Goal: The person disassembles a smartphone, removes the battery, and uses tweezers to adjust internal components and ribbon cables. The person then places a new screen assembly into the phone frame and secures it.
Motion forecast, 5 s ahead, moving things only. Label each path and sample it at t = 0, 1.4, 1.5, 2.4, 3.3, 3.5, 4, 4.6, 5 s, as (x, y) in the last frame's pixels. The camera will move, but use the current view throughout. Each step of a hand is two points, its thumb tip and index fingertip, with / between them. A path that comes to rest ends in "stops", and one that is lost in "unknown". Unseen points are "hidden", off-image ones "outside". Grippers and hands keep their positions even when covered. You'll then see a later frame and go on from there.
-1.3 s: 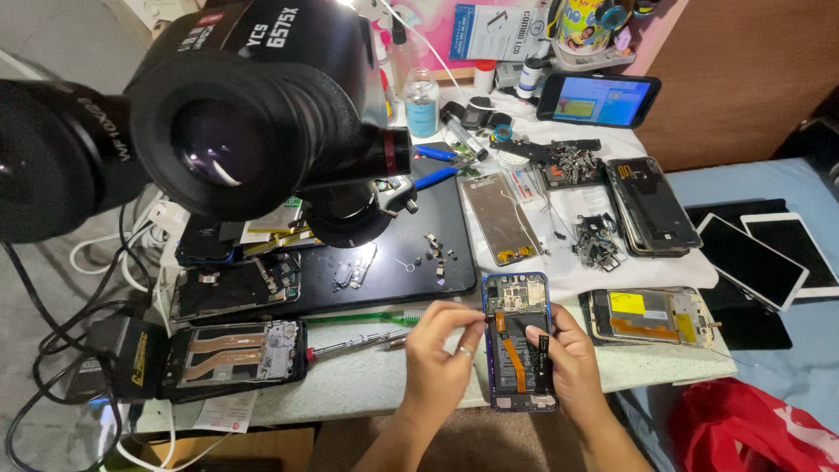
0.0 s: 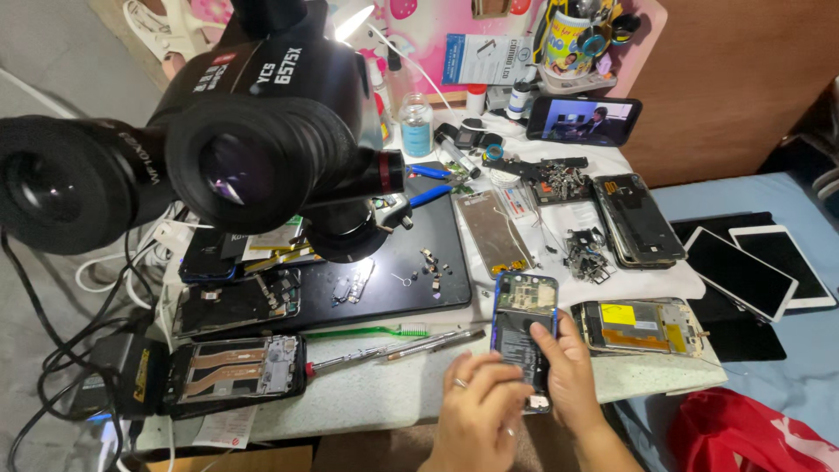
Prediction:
opened blue smartphone: (524, 341) (546, 334) (547, 332) (538, 336) (534, 337) (537, 336) (537, 334) (526, 334) (524, 338)
thin metal pry tool: (376, 354) hidden hidden (366, 351) (363, 326) (360, 319) (352, 327) (333, 325) (440, 335)
left hand: (518, 407)/(525, 393) (373, 351)/(371, 343) (376, 365)/(388, 343) (408, 358)/(422, 336) (376, 325)/(369, 320) (378, 322)/(367, 319) (359, 322)/(354, 326) (347, 319)/(338, 317) (449, 356)/(425, 302)
right hand: (535, 327)/(531, 309) (555, 349)/(563, 314) (554, 350)/(563, 319) (538, 346)/(552, 303) (537, 346)/(548, 308) (538, 345)/(547, 307) (538, 342)/(546, 308) (522, 350)/(544, 303) (516, 350)/(535, 306)

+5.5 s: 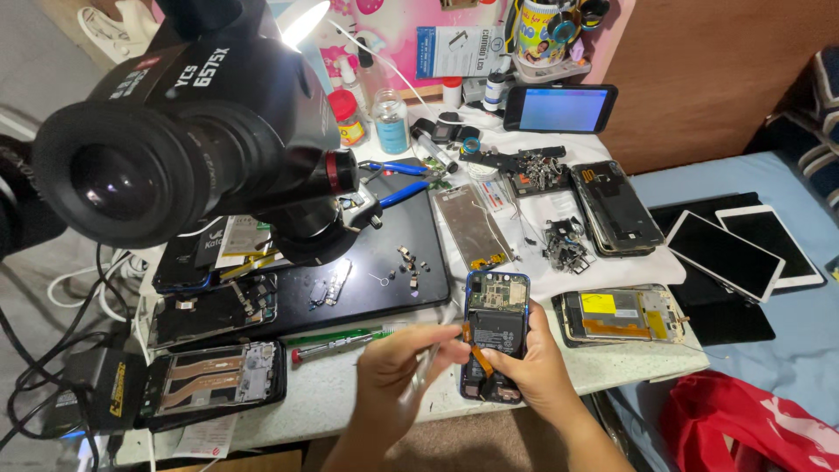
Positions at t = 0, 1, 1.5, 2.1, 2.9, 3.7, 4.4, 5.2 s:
thin metal pry tool: (427, 355) (456, 371) (463, 361) (466, 381) (441, 372) (436, 372) (457, 359) (453, 380)
left hand: (454, 362)/(455, 331) (467, 364)/(468, 342) (469, 371)/(472, 346) (471, 379)/(473, 353) (456, 366)/(453, 352) (455, 360)/(447, 350) (465, 361)/(456, 359) (468, 366)/(464, 358)

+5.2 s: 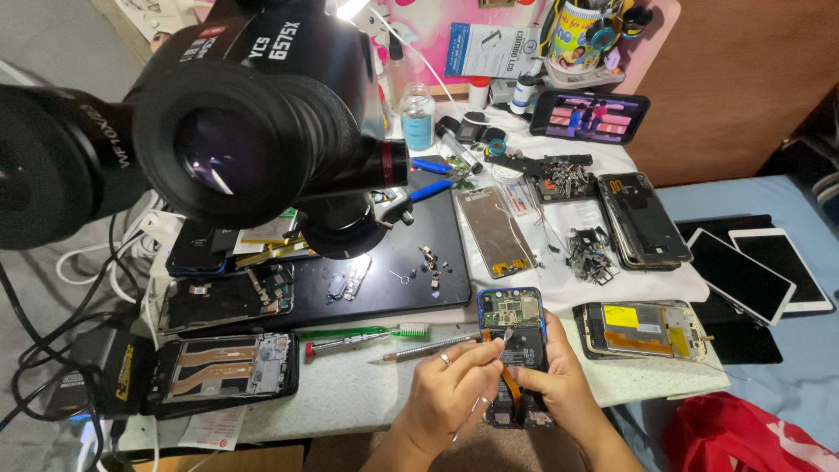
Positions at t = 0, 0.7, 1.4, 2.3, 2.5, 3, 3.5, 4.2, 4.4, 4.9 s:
thin metal pry tool: (481, 385) (478, 384) (479, 391) (504, 390) (505, 391) (505, 389) (496, 381) (490, 377) (504, 384) (505, 385)
left hand: (497, 372)/(494, 364) (493, 369)/(487, 365) (496, 374)/(492, 366) (516, 373)/(511, 363) (516, 375)/(511, 367) (517, 371)/(510, 365) (509, 356)/(503, 357) (505, 359)/(502, 355) (515, 370)/(511, 361) (517, 374)/(514, 359)

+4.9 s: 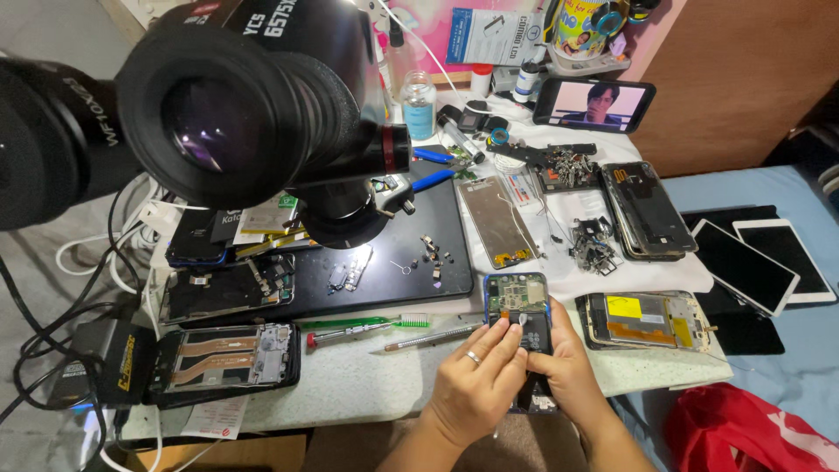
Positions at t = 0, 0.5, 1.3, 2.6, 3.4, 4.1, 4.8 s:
thin metal pry tool: (509, 375) (447, 346) (444, 341) (444, 345) (459, 363) (466, 365) (489, 380)
left hand: (521, 364)/(518, 349) (477, 332)/(474, 318) (473, 327)/(466, 325) (477, 326)/(465, 329) (493, 341)/(484, 339) (499, 345)/(491, 340) (522, 346)/(514, 342)
right hand: (520, 352)/(528, 293) (526, 352)/(532, 293) (528, 349)/(535, 292) (526, 356)/(533, 300) (551, 330)/(505, 307) (525, 338)/(504, 315) (520, 343)/(504, 311)

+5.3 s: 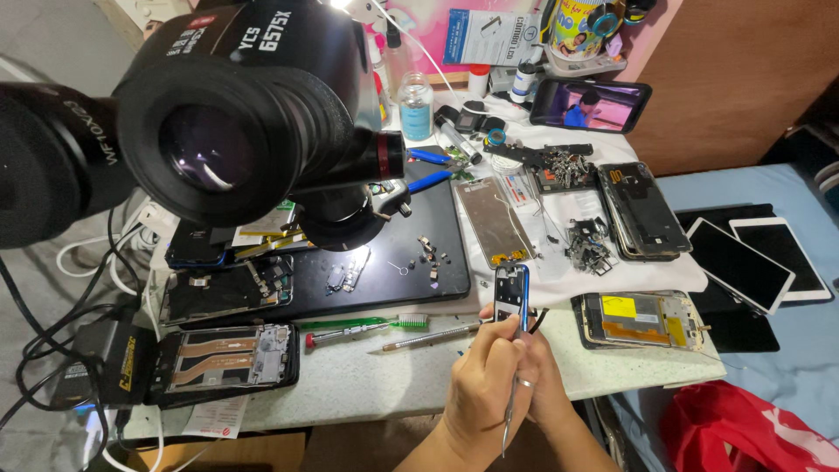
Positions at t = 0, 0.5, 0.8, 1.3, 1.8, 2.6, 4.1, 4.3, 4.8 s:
opened blue smartphone: (513, 330) (513, 330) (494, 330) (493, 323) (486, 323) (485, 325) (491, 300) stops
thin metal pry tool: (511, 397) (501, 382) (423, 356) (450, 354) (444, 339) (440, 332) (432, 320) stops
left hand: (529, 358)/(517, 347) (525, 356)/(514, 346) (453, 328)/(449, 326) (467, 341)/(458, 335) (450, 335)/(439, 342) (449, 327)/(451, 326) (451, 332)/(451, 332) (452, 333)/(452, 330) (449, 337)/(451, 337)
right hand: (522, 328)/(489, 316) (526, 328)/(492, 314) (493, 341)/(529, 278) (482, 328)/(519, 282) (465, 325)/(516, 286) (472, 329)/(519, 284) (484, 326)/(497, 297) stops

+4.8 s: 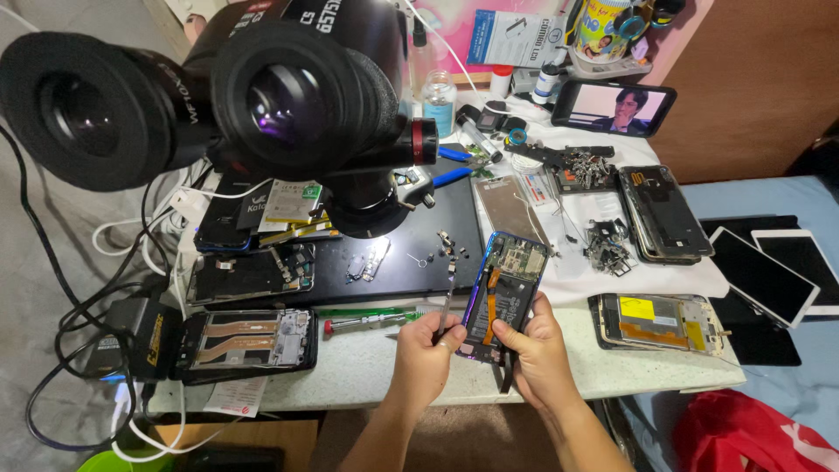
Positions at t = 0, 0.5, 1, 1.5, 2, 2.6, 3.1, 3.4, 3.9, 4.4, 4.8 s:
opened blue smartphone: (503, 298) (506, 297) (508, 300) (502, 303) (500, 303) (505, 293) (505, 297) (509, 294) (515, 294) (521, 295) (536, 292)
thin metal pry tool: (444, 312) (432, 327) (413, 367) (455, 360) (425, 338) (440, 377) (444, 379) (464, 382) (470, 375) (459, 383) (444, 356)
left hand: (462, 330)/(464, 331) (419, 326)/(437, 321) (453, 349)/(454, 335) (491, 350)/(495, 338) (458, 335)/(454, 327) (464, 376)/(468, 359) (461, 365)/(463, 351) (466, 382)/(473, 355) (470, 375)/(478, 352) (472, 362)/(479, 346) (450, 356)/(454, 343)
right hand: (495, 321)/(509, 290) (513, 308)/(512, 292) (504, 314)/(514, 293) (519, 309)/(511, 294) (511, 314)/(506, 295) (491, 336)/(512, 290) (486, 342)/(514, 289) (491, 341)/(518, 290) (495, 339)/(521, 288) (498, 338)/(525, 287) (502, 334)/(541, 287)

